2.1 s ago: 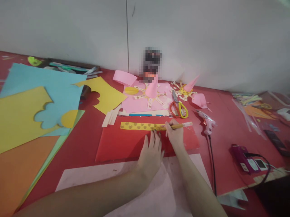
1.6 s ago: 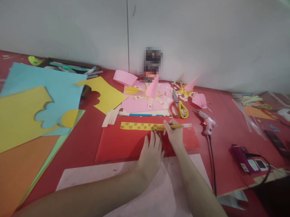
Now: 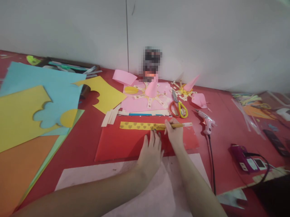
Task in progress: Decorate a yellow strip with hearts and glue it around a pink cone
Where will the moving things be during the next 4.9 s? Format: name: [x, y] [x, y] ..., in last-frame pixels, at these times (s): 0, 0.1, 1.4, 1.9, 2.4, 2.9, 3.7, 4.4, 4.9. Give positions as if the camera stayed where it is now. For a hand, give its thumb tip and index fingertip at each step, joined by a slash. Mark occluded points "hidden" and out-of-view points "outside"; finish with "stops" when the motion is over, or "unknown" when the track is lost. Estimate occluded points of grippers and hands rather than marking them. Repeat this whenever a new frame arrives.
gold pen with clear cap: [177, 125] [177, 125] [177, 126] [176, 126] [180, 125] [192, 128] [186, 128] [186, 128] [175, 125]
right hand: [166, 120]/[169, 128] [166, 121]/[169, 128] [166, 121]/[169, 129] [165, 121]/[168, 128] [169, 120]/[172, 127] [182, 118]/[180, 123] [176, 119]/[174, 124] [177, 120]/[175, 125] [165, 120]/[166, 127]

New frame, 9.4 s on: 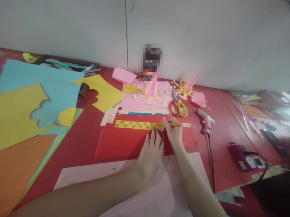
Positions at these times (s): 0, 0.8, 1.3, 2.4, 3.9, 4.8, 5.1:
right hand: [165, 119]/[167, 126] [165, 119]/[169, 126] [166, 119]/[169, 126] [166, 120]/[169, 126] [171, 118]/[173, 125] [165, 120]/[168, 127] [166, 120]/[169, 128]

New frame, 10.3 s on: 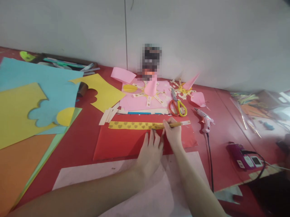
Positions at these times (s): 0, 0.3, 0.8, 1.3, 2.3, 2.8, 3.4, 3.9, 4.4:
gold pen with clear cap: [174, 124] [175, 124] [174, 125] [177, 124] [182, 125] [184, 124] [181, 124] [177, 124] [175, 124]
right hand: [164, 121]/[168, 127] [165, 120]/[168, 127] [164, 121]/[168, 128] [166, 120]/[170, 127] [172, 119]/[174, 127] [174, 118]/[176, 126] [171, 119]/[173, 126] [166, 118]/[169, 126] [165, 118]/[167, 125]

